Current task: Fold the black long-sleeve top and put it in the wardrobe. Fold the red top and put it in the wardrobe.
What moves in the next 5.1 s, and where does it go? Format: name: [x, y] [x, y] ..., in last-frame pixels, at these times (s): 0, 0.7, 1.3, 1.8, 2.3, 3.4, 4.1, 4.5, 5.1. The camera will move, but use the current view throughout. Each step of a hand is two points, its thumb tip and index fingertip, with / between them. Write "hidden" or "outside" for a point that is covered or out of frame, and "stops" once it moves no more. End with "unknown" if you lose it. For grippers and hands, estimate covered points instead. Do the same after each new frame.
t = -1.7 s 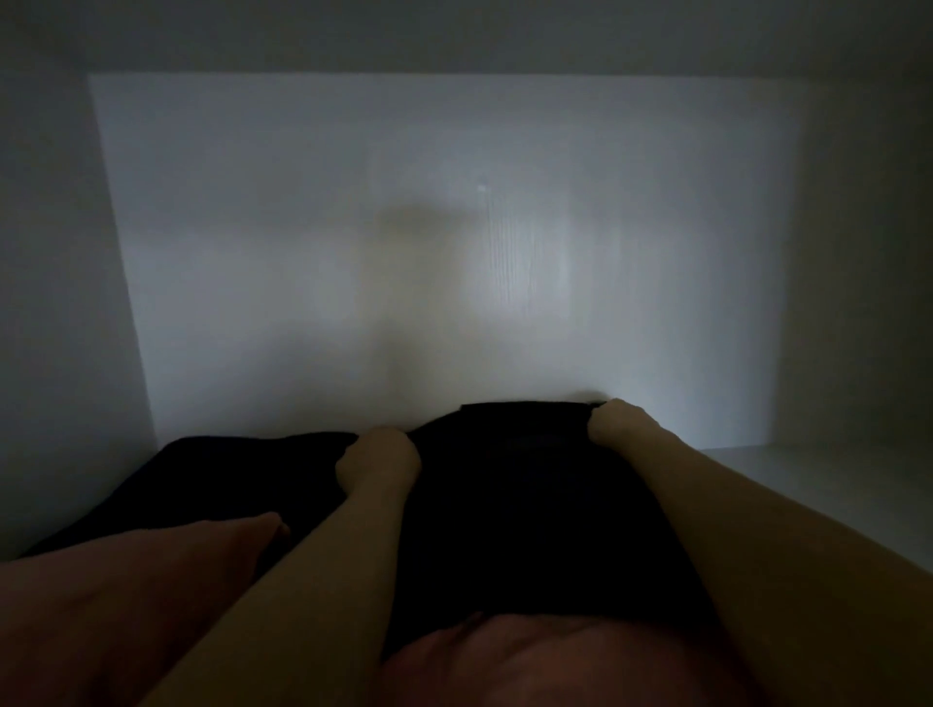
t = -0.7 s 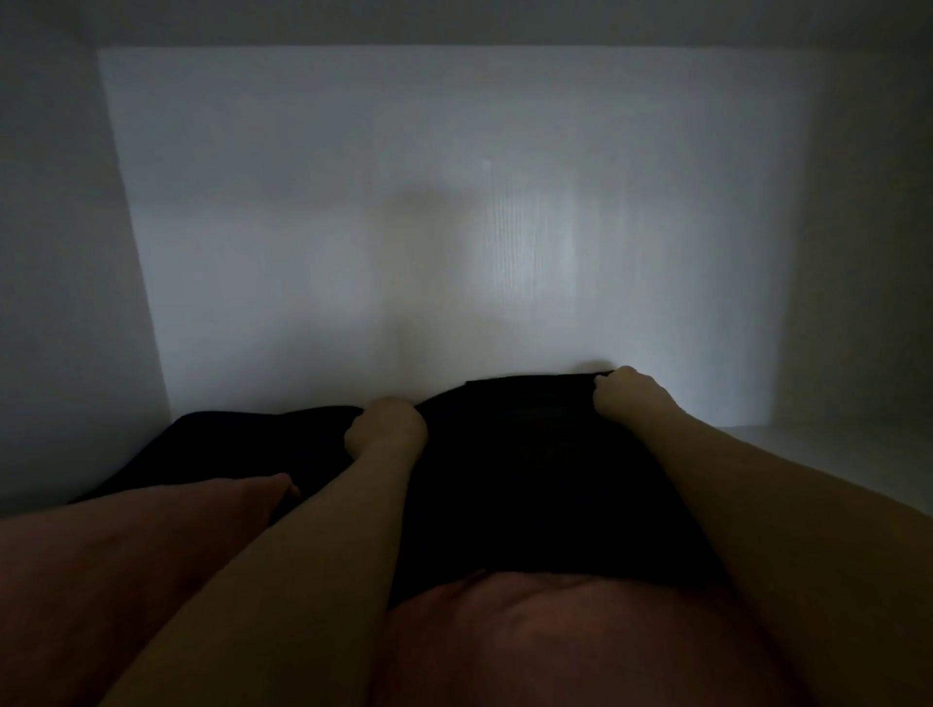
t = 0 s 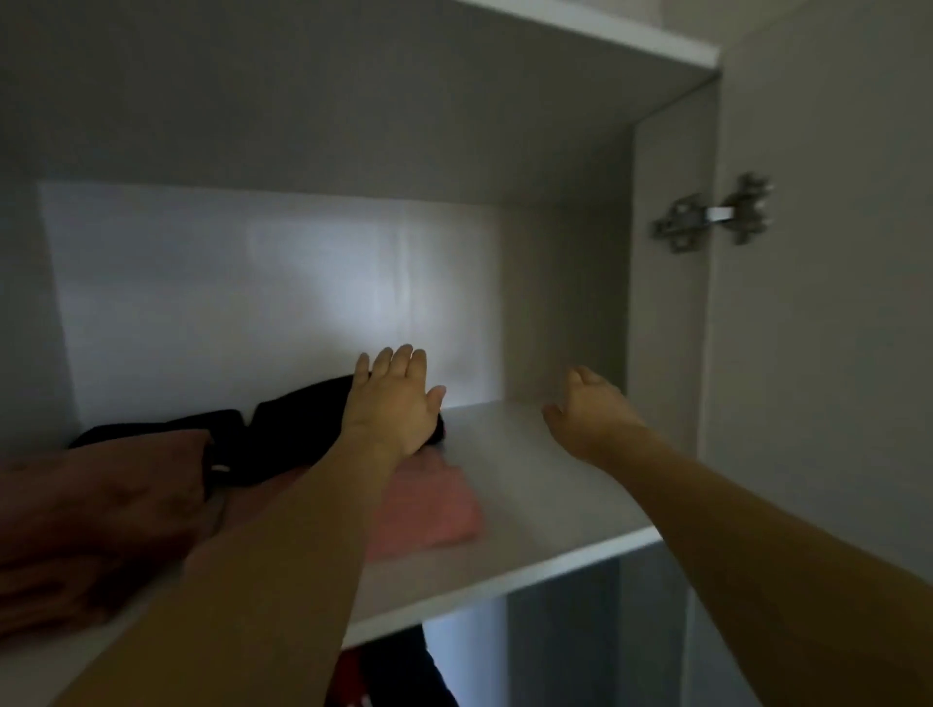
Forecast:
left hand: [437, 382]/[417, 345] outside unknown

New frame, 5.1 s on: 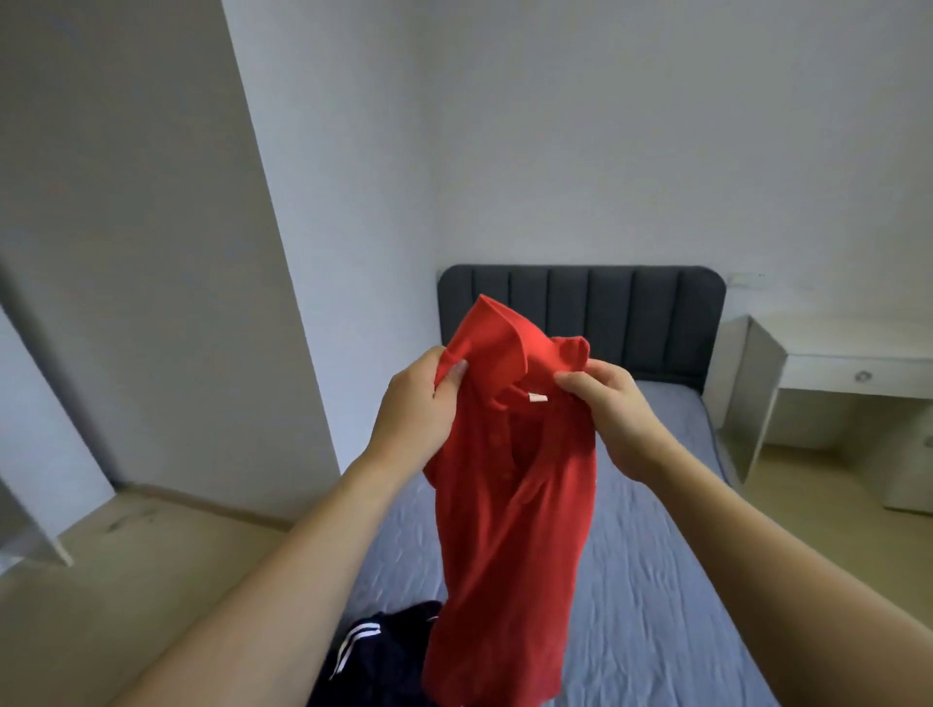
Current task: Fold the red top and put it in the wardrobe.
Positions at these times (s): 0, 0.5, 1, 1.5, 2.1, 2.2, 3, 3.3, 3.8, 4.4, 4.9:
red polo shirt: [513, 532] outside outside outside outside outside outside outside outside outside outside
left hand: [462, 357]/[463, 377] [788, 505]/[747, 516] outside [925, 584]/[921, 594] outside outside outside outside outside [604, 705]/[583, 701] outside
right hand: [552, 384]/[553, 399] outside/[909, 487] outside outside outside/[648, 682] outside/[642, 685] [718, 659]/[716, 634] [718, 655]/[727, 664] [697, 665]/[682, 634] [627, 652]/[619, 635] [695, 698]/[687, 686]

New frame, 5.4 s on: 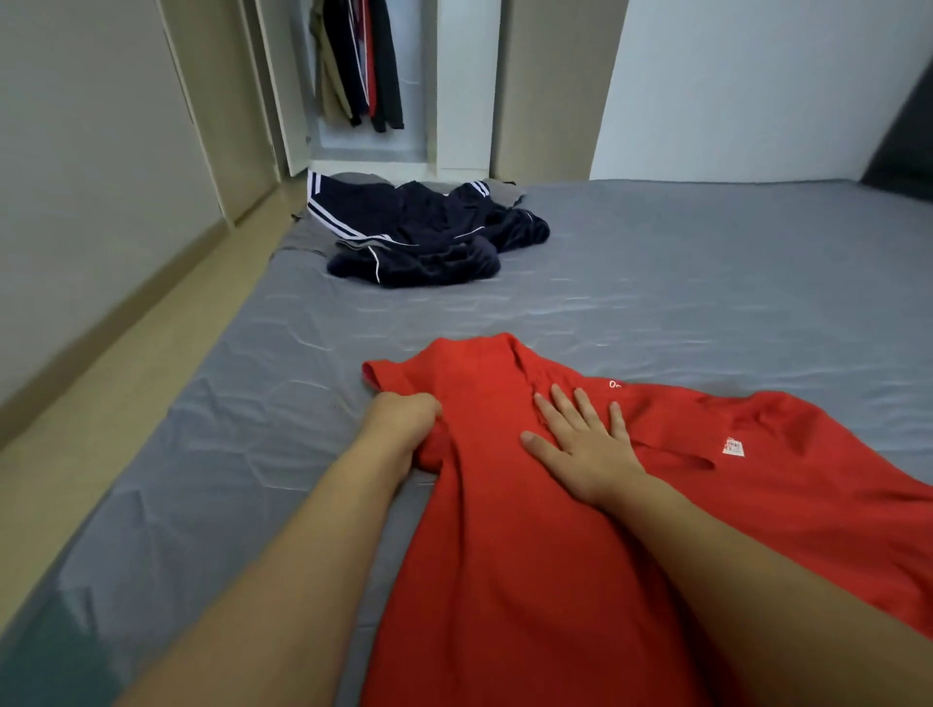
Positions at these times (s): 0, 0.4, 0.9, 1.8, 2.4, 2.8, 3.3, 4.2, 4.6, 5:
red polo shirt: [576, 583] [612, 584] [638, 551] [677, 623] [597, 688] outside [598, 624] [674, 693] [660, 610] [642, 576]
left hand: [439, 405]/[427, 408] [491, 352]/[497, 330] outside/[920, 566] [614, 493]/[629, 505] [406, 524]/[409, 552] outside outside/[448, 653] [406, 654]/[410, 599] [485, 432]/[476, 455] [494, 387]/[463, 376]
right hand: [524, 435]/[536, 391] [684, 417]/[689, 400] outside [804, 460]/[806, 462] [793, 663]/[906, 650] outside [868, 669]/[818, 581] outside outside/[633, 652] outside

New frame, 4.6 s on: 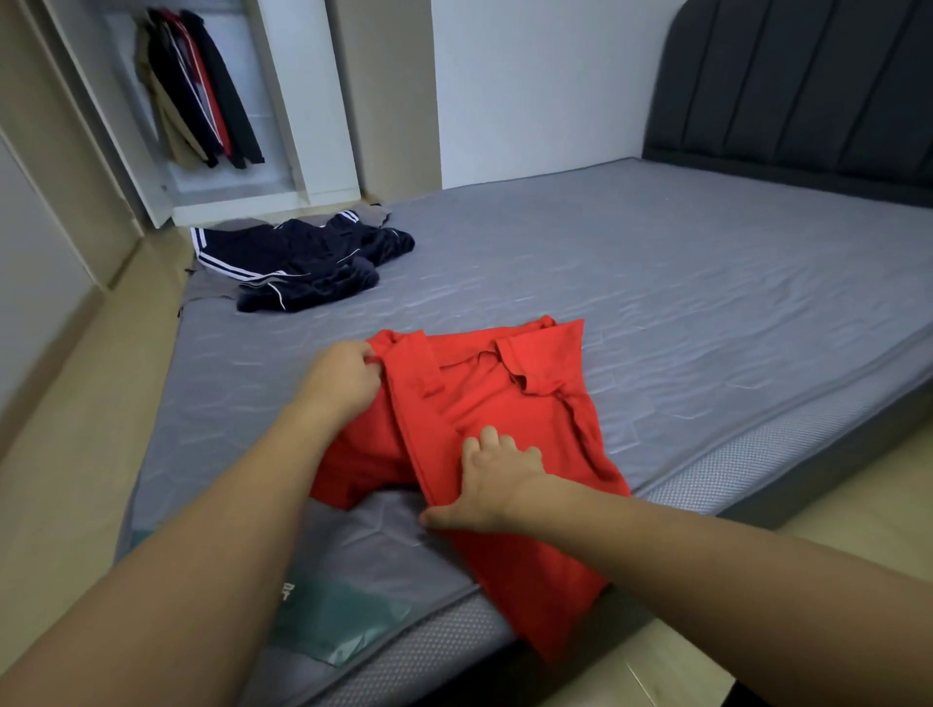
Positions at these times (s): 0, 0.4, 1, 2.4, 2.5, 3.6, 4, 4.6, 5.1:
red polo shirt: [474, 423] [468, 415] [487, 396] [475, 400] [473, 401] [389, 366] [214, 78] [437, 405] [371, 409]
left hand: [374, 367]/[373, 380] [376, 346]/[359, 347] [375, 336]/[368, 335] [362, 436]/[348, 447] [360, 412]/[341, 437] [304, 343]/[308, 342] [176, 10]/[179, 14] [534, 459]/[532, 459] [323, 369]/[306, 398]
right hand: [422, 523]/[473, 453] [593, 408]/[616, 431] [580, 316]/[584, 312] [585, 400]/[606, 375] [524, 384]/[536, 353] [346, 268]/[341, 271] [305, 7]/outside [555, 347]/[541, 353] [379, 312]/[382, 312]

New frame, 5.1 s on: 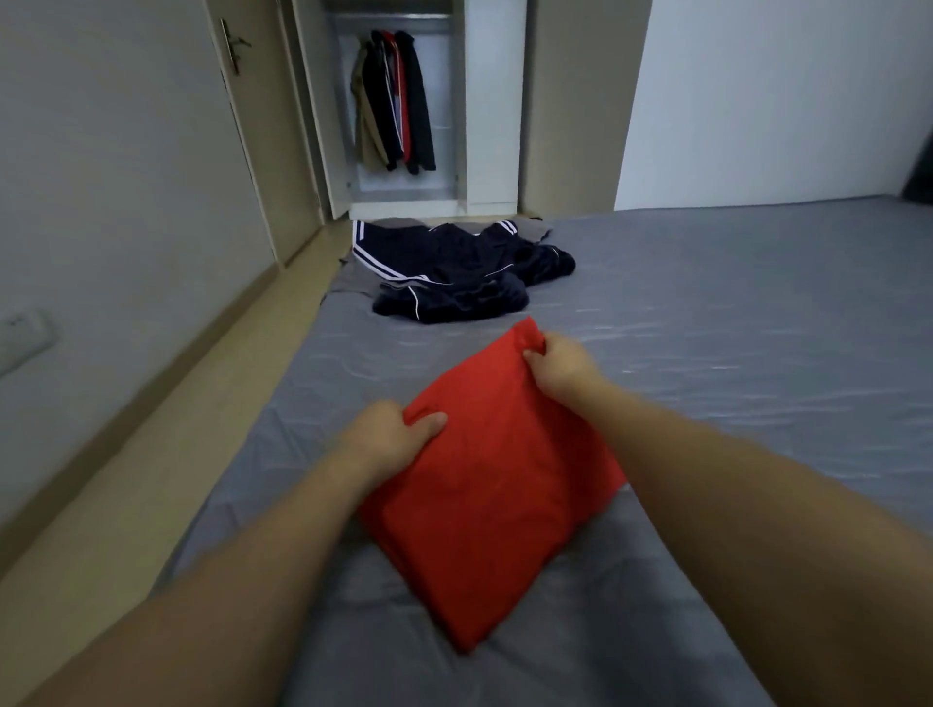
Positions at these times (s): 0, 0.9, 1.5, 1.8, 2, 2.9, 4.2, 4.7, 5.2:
red polo shirt: [488, 481] [483, 492] hidden hidden hidden outside outside outside outside
left hand: [442, 417]/[413, 446] [409, 446]/[406, 474] unknown
right hand: [526, 351]/[529, 351] [513, 373]/[519, 380] unknown

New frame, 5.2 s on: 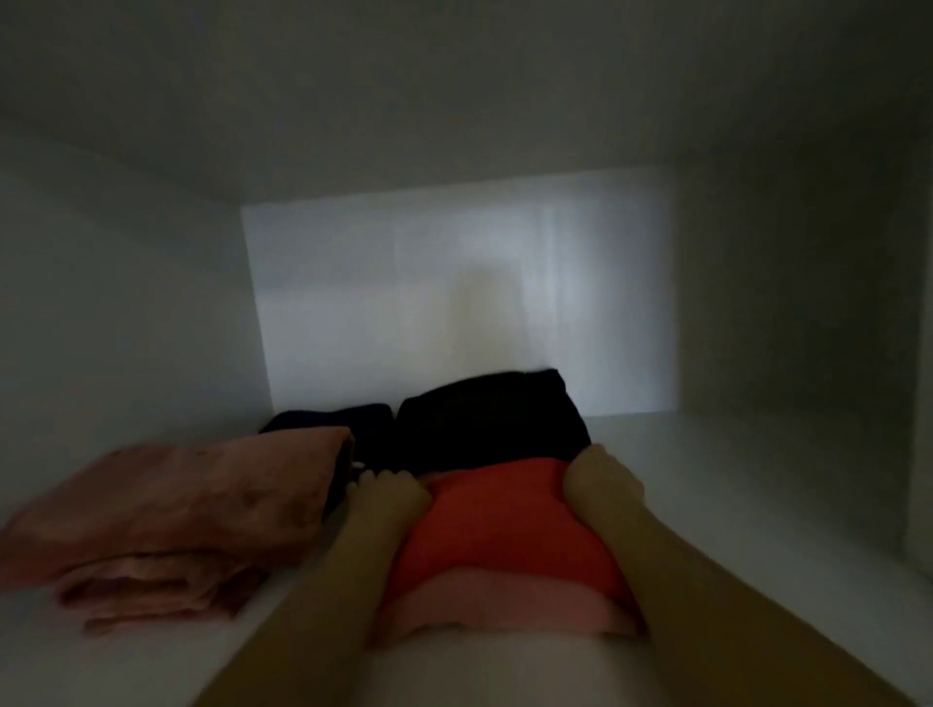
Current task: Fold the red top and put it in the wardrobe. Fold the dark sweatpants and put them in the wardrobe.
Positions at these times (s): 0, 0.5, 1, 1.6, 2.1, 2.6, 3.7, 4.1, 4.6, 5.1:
red polo shirt: [499, 518] [503, 517] [503, 517] outside outside hidden hidden hidden hidden hidden
left hand: [429, 500]/[411, 490] [424, 486]/[407, 482] [423, 493]/[405, 486] [568, 504]/[543, 406] unknown
right hand: [582, 473]/[586, 469] [590, 477]/[600, 470] [586, 479]/[592, 476] [828, 613]/[912, 514] unknown

